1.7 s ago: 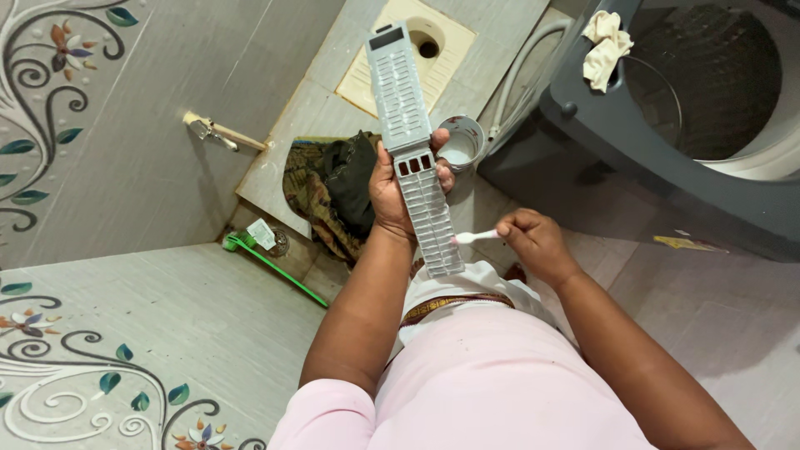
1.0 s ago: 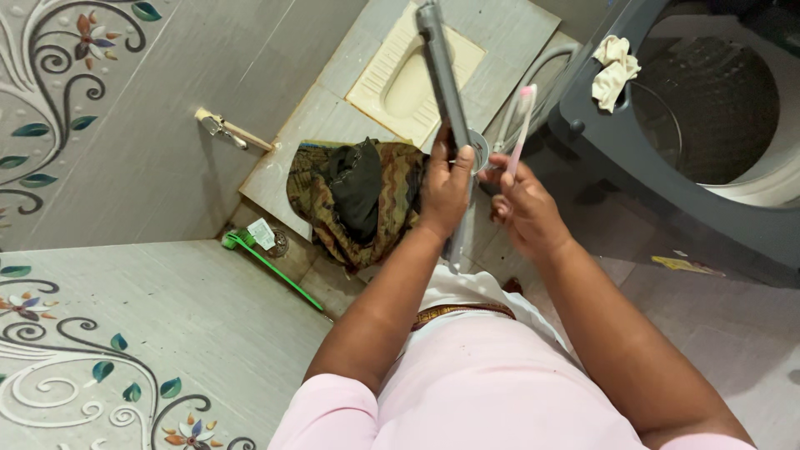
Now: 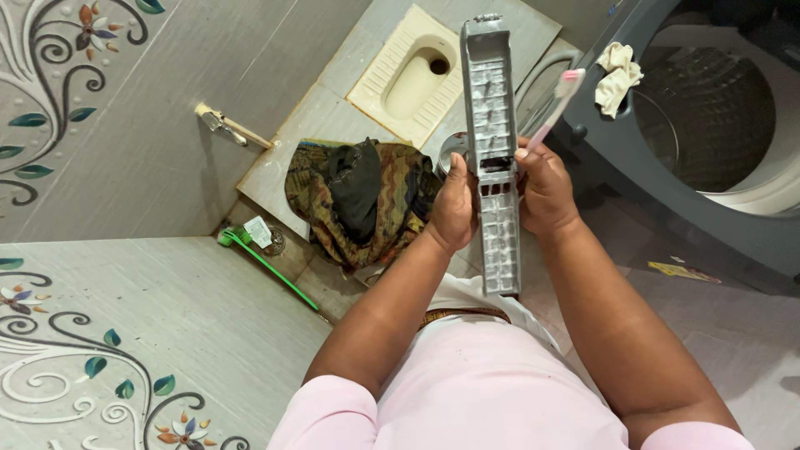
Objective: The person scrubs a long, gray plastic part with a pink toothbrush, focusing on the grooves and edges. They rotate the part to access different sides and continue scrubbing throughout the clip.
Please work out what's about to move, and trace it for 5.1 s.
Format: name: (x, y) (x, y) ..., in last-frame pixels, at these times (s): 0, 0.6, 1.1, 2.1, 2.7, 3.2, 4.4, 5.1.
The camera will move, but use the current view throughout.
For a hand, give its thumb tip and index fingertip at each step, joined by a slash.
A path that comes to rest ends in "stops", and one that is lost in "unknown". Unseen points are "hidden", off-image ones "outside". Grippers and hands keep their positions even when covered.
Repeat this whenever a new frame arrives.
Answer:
long gray plastic lint filter: (494, 160) (481, 167) (438, 144) (413, 139) (411, 140) (394, 138) (385, 128) (401, 130)
pink and white toothbrush: (550, 120) (528, 130) (523, 148) (459, 173) (464, 170) (458, 189) (460, 206) (465, 177)
left hand: (454, 154)/(505, 153) (446, 156)/(497, 158) (404, 140)/(453, 128) (380, 142)/(427, 123) (378, 141)/(426, 123) (356, 139)/(409, 119) (341, 129)/(403, 107) (361, 129)/(419, 113)
right hand: (519, 153)/(498, 142) (506, 157)/(493, 147) (533, 176)/(524, 164) (483, 210)/(470, 184) (488, 206)/(471, 179) (485, 224)/(471, 198) (488, 238)/(474, 214) (493, 210)/(479, 186)

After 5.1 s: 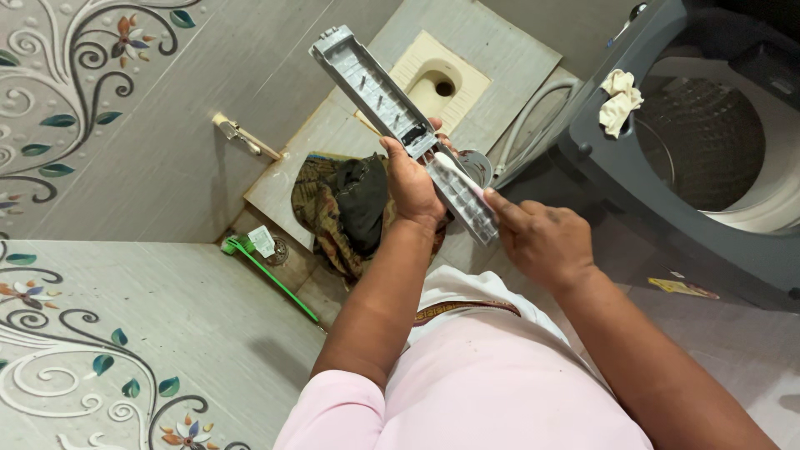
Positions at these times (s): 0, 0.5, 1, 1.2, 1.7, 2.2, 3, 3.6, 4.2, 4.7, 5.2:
long gray plastic lint filter: (416, 141) (422, 144) (419, 139) (403, 138) (396, 135) (389, 133) (370, 127) (369, 129) (370, 133) (394, 143) (391, 145)
pink and white toothbrush: (475, 189) (484, 192) (491, 199) (506, 231) (488, 233) (495, 224) (491, 242) (501, 219) (498, 230) (496, 213) (500, 231)
left hand: (378, 138)/(434, 126) (386, 139)/(436, 128) (385, 137)/(433, 125) (363, 136)/(420, 118) (354, 137)/(401, 112) (346, 133)/(405, 112) (329, 128)/(375, 101) (328, 132)/(370, 106) (330, 137)/(377, 111) (366, 141)/(384, 126) (371, 142)/(380, 132)
right hand: (501, 222)/(489, 198) (510, 224)/(497, 201) (521, 229)/(508, 206) (530, 256)/(514, 232) (515, 260)/(501, 236) (515, 254)/(502, 232) (511, 265)/(501, 245) (525, 241)/(517, 222) (518, 257)/(513, 236) (518, 240)/(510, 225) (525, 251)/(519, 236)

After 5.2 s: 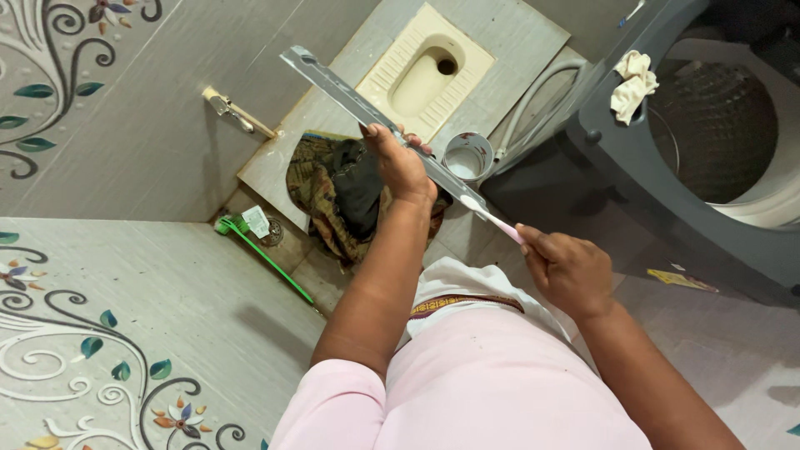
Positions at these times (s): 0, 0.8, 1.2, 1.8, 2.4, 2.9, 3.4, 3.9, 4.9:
long gray plastic lint filter: (390, 132) (405, 132) (418, 136) (417, 133) (422, 130) (426, 137) (411, 135) (410, 131) (432, 134)
pink and white toothbrush: (500, 224) (499, 224) (472, 189) (476, 190) (500, 211) (488, 211) (502, 227) (505, 217) (502, 225)
left hand: (369, 129)/(378, 118) (375, 130)/(409, 119) (391, 131)/(426, 126) (393, 132)/(418, 125) (409, 125)/(420, 118) (399, 128)/(430, 120) (379, 127)/(420, 109) (378, 127)/(422, 109) (394, 121)/(451, 110)
right hand: (525, 244)/(519, 229) (524, 241)/(521, 225) (501, 207)/(498, 194) (504, 214)/(502, 200) (529, 227)/(525, 212) (519, 225)/(515, 214) (529, 246)/(526, 231) (530, 235)/(529, 223) (523, 249)/(515, 240)

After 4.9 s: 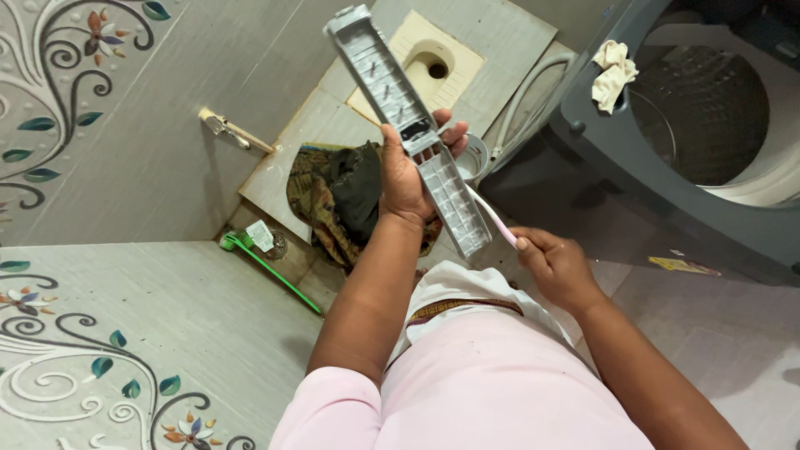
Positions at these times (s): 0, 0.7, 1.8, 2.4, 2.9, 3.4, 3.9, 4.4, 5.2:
long gray plastic lint filter: (416, 138) (444, 163) (455, 162) (453, 159) (460, 165) (451, 173) (462, 181) (470, 185) (457, 181)
pink and white toothbrush: (498, 221) (496, 186) (489, 189) (489, 191) (482, 205) (490, 195) (500, 188) (532, 160) (492, 197)
left hand: (377, 128)/(433, 112) (413, 146)/(464, 138) (427, 149)/(470, 143) (423, 150)/(465, 140) (440, 157)/(471, 151) (432, 159)/(456, 148) (471, 194)/(464, 151) (475, 200)/(472, 160) (463, 203)/(458, 157)
right hand: (519, 244)/(512, 235) (515, 190)/(517, 185) (513, 206)/(513, 202) (509, 211)/(508, 206) (492, 213)/(477, 208) (521, 217)/(516, 206) (538, 195)/(538, 185) (553, 183)/(552, 177) (535, 192)/(534, 185)

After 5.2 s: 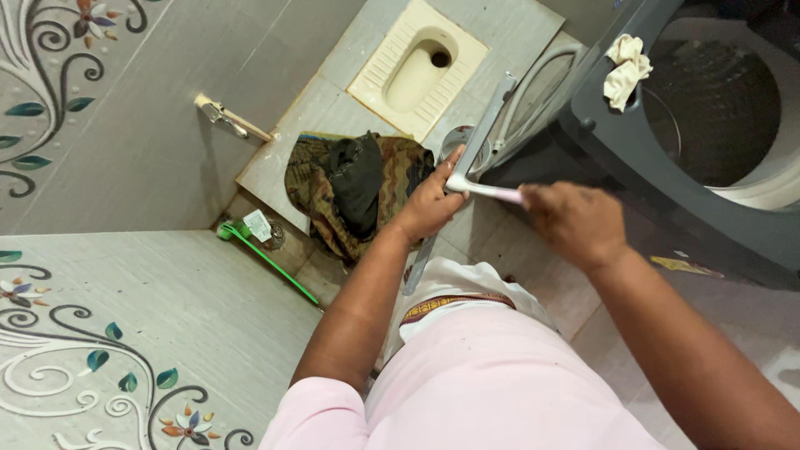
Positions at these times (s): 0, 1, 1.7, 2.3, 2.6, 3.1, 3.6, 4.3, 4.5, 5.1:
long gray plastic lint filter: (459, 175) (458, 185) (452, 192) (456, 179) (460, 173) (462, 178) (462, 178) (452, 179) (459, 179) (458, 176)
pink and white toothbrush: (495, 193) (554, 151) (579, 145) (554, 168) (521, 185) (539, 173) (494, 212) (489, 225) (474, 200) (484, 210)
left hand: (465, 198)/(461, 150) (457, 198)/(464, 166) (451, 203)/(460, 173) (458, 200)/(438, 145) (460, 195)/(440, 144) (464, 199)/(446, 152) (457, 202)/(444, 152) (454, 197)/(430, 149) (463, 202)/(433, 152) (470, 201)/(435, 143)
right hand: (539, 188)/(538, 181) (579, 167)/(579, 162) (604, 149)/(604, 154) (576, 186)/(578, 183) (544, 199)/(546, 195) (551, 195)/(552, 193) (521, 219)/(523, 215) (508, 241)/(509, 241) (491, 221)/(493, 220) (503, 229)/(507, 228)

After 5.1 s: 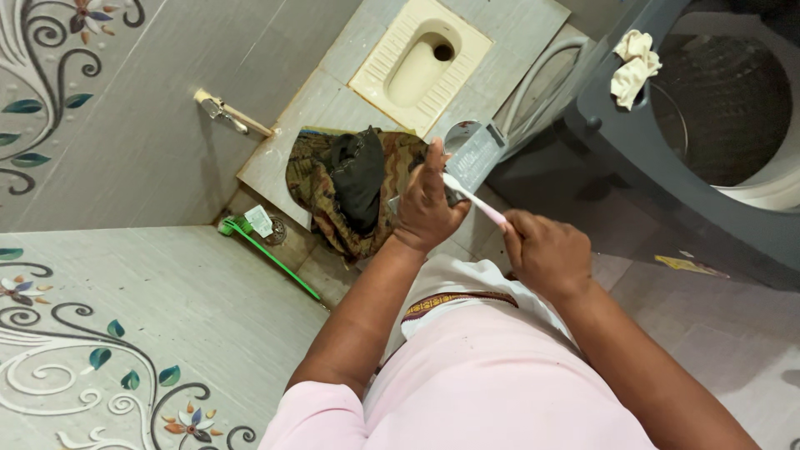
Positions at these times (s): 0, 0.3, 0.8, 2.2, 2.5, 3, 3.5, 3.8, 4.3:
long gray plastic lint filter: (458, 172) (452, 165) (468, 177) (476, 187) (477, 181) (473, 176) (476, 170) (473, 171) (481, 174)
pink and white toothbrush: (484, 206) (495, 216) (490, 192) (534, 182) (522, 183) (533, 173) (541, 161) (517, 179) (510, 178)
left hand: (470, 197)/(434, 139) (459, 185)/(429, 131) (464, 198)/(448, 149) (469, 212)/(452, 186) (470, 211)/(452, 187) (465, 208)/(442, 189) (465, 207)/(439, 196) (463, 209)/(438, 198) (471, 212)/(450, 202)
right hand: (503, 225)/(507, 225) (514, 231)/(518, 228) (512, 214)/(512, 216) (541, 203)/(540, 210) (534, 205)/(534, 209) (543, 196)/(544, 202) (550, 186)/(553, 189) (536, 196)/(539, 196) (524, 202)/(527, 207)

